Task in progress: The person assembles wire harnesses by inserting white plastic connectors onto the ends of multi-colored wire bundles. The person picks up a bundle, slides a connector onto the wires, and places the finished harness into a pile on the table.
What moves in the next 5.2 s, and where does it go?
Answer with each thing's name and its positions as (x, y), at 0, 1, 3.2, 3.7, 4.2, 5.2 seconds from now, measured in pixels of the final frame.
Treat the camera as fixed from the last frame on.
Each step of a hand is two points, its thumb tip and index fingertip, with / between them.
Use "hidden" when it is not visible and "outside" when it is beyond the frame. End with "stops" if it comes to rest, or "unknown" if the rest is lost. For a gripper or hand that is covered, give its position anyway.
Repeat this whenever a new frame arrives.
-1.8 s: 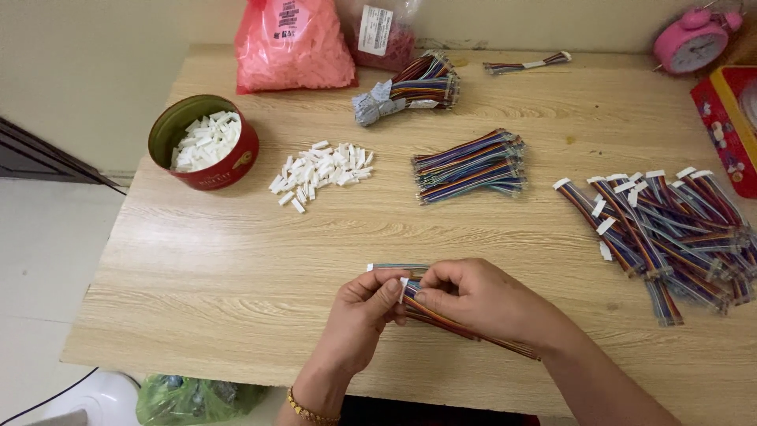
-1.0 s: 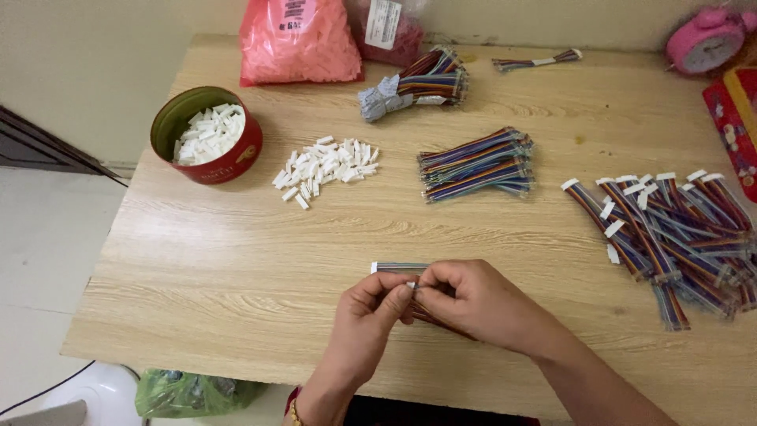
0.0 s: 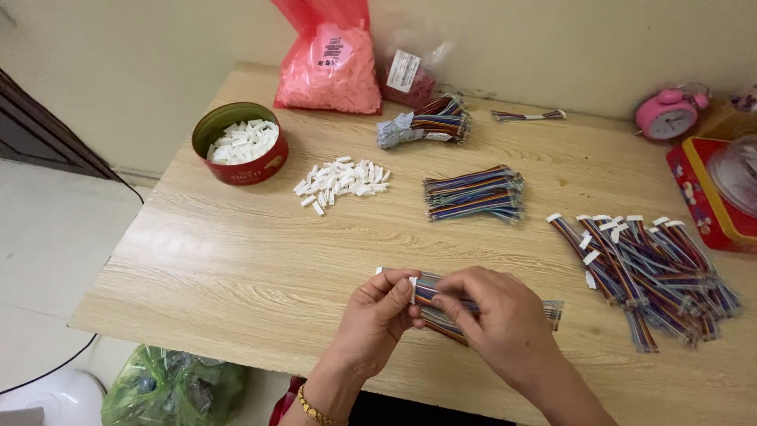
multi-colored wire harness with white connector: (479, 303) (488, 283) (630, 284) stops
multi-colored wire bundle: hidden hidden hidden (493, 205) (458, 240) (429, 237)
left hand: (404, 282)/(417, 277) (452, 258)/(451, 253) unknown
right hand: (439, 302)/(445, 289) (537, 275)/(534, 264) (516, 198)/(541, 189) (525, 203)/(542, 193) (515, 234)/(504, 230) (469, 266)/(464, 281)

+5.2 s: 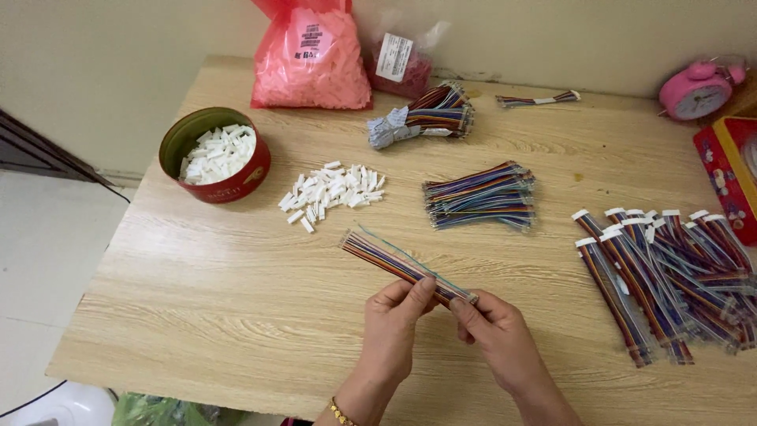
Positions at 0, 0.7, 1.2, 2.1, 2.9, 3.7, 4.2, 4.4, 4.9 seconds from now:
multi-colored wire bundle: (408, 270) (434, 289) (442, 299) (457, 327) (456, 315) stops
left hand: (427, 282)/(437, 291) (378, 268)/(391, 270) (410, 277)/(415, 291) (432, 294)/(441, 295) (439, 305)/(445, 291) (429, 299)/(436, 296) (429, 296)/(436, 298) (428, 295)/(434, 300) (428, 297)/(437, 293)
right hand: (457, 302)/(452, 318) (484, 318)/(474, 324) (460, 312)/(456, 298) (438, 309)/(426, 303) (443, 313)/(432, 314) (446, 310)/(438, 309) stops

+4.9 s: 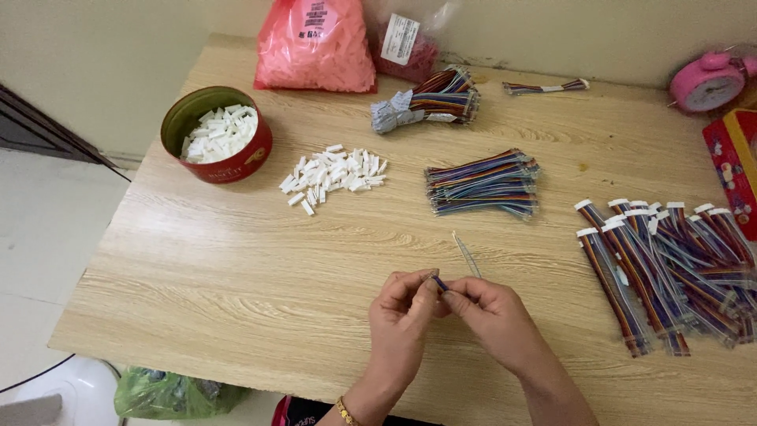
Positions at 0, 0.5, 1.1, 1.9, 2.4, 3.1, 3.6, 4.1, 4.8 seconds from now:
multi-colored wire bundle: (461, 302) (463, 300) (448, 300) (466, 293) (471, 295) (485, 318) (488, 314) stops
small white plastic connector: hidden hidden hidden hidden (309, 209) (413, 295) stops
left hand: (430, 284)/(440, 279) (430, 280)/(440, 279) (420, 277)/(431, 286) (334, 226)/(330, 229) (314, 213)/(308, 210) (407, 289)/(420, 280) (406, 285)/(423, 277) (408, 289)/(422, 280) (411, 292)/(422, 282)
right hand: (450, 297)/(437, 294) (448, 298)/(440, 301) (435, 292)/(430, 303) (442, 292)/(438, 299) (446, 292)/(442, 299) (438, 312)/(443, 324) (436, 310)/(439, 317) (433, 309)/(445, 324) (437, 308)/(439, 315)

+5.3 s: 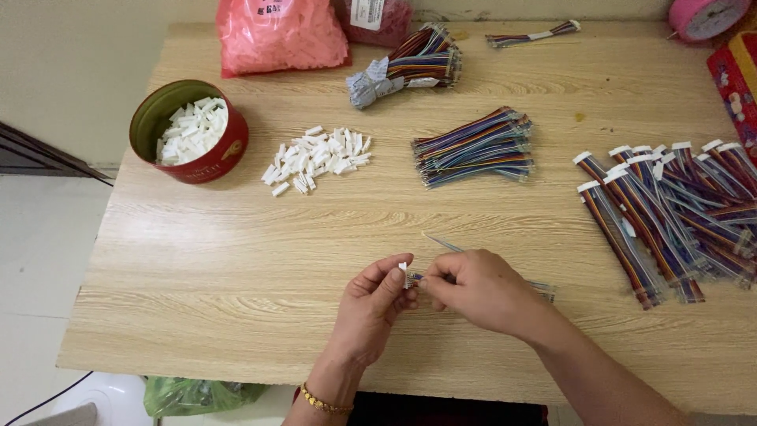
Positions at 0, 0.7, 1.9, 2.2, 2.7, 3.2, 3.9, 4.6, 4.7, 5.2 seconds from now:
multi-colored wire bundle: (483, 285) (478, 287) (478, 285) (490, 291) (491, 287) (493, 283) (482, 285) (447, 267) (437, 257) (414, 261)
small white plastic connector: (403, 275) (404, 274) (406, 271) (408, 273) (409, 270) (411, 268) (404, 272) (375, 262) (363, 260) (344, 261)
left hand: (398, 271)/(410, 258) (397, 269)/(410, 258) (397, 271)/(409, 276) (400, 272)/(414, 278) (406, 272)/(417, 277) (407, 271)/(418, 275) (401, 277)/(410, 269) (369, 263)/(380, 255) (357, 261)/(367, 253) (341, 254)/(344, 240)
right hand: (425, 282)/(432, 292) (423, 285)/(429, 296) (426, 281)/(432, 297) (425, 289)/(434, 288) (428, 283)/(434, 290) (426, 278)/(443, 290) (418, 282)/(424, 290) (447, 250)/(438, 243) (471, 239)/(464, 223) (459, 255)/(458, 259)

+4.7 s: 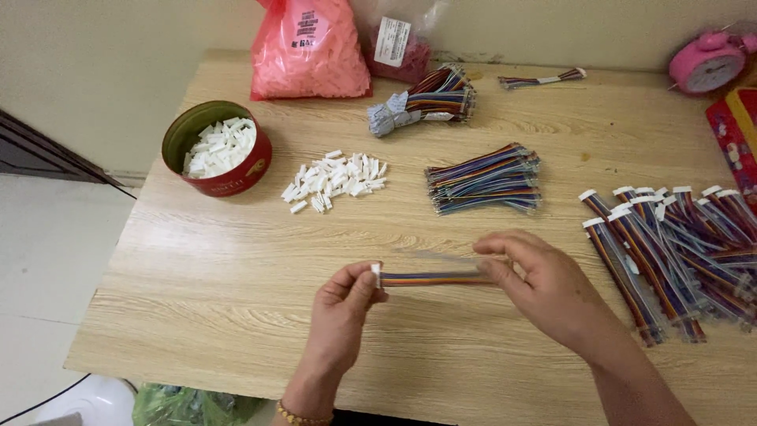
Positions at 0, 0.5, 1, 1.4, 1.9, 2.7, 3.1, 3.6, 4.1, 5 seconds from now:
multi-colored wire bundle: (450, 277) (426, 279) (430, 275) (438, 281) (449, 283) (447, 301) (445, 297) (448, 303) stops
small white plastic connector: (376, 275) (358, 274) (360, 274) hidden hidden hidden hidden hidden hidden hidden
left hand: (370, 276)/(380, 269) (356, 267)/(360, 254) (457, 283)/(450, 274) (429, 270)/(435, 272) (403, 267)/(410, 277) (412, 269)/(424, 269) (417, 270)/(432, 273) (405, 266)/(423, 266) (420, 276)/(421, 281) (415, 277)/(424, 282)
right hand: (486, 261)/(478, 245) (471, 277)/(468, 281) (460, 272)/(452, 272) (464, 281)/(460, 282) (471, 275)/(472, 255) (441, 279)/(445, 287) (436, 281)/(435, 281) (440, 283)/(440, 288) stops

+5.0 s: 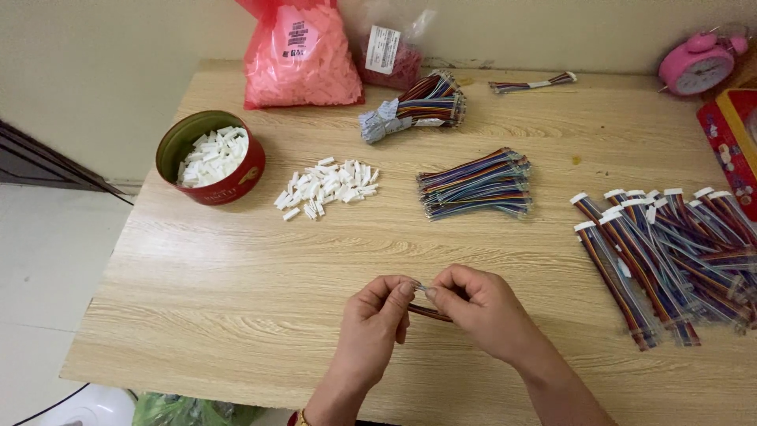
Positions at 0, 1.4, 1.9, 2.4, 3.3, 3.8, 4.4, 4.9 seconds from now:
multi-colored wire bundle: (440, 312) (439, 316) (438, 316) (439, 322) (444, 329) (445, 328) (455, 320) (445, 313)
left hand: (407, 285)/(417, 290) (414, 292)/(418, 288) (403, 284)/(413, 294) (404, 285)/(412, 289) (413, 286)/(417, 292) (399, 293)/(415, 278) (392, 292)/(395, 277) (410, 307)/(420, 279)

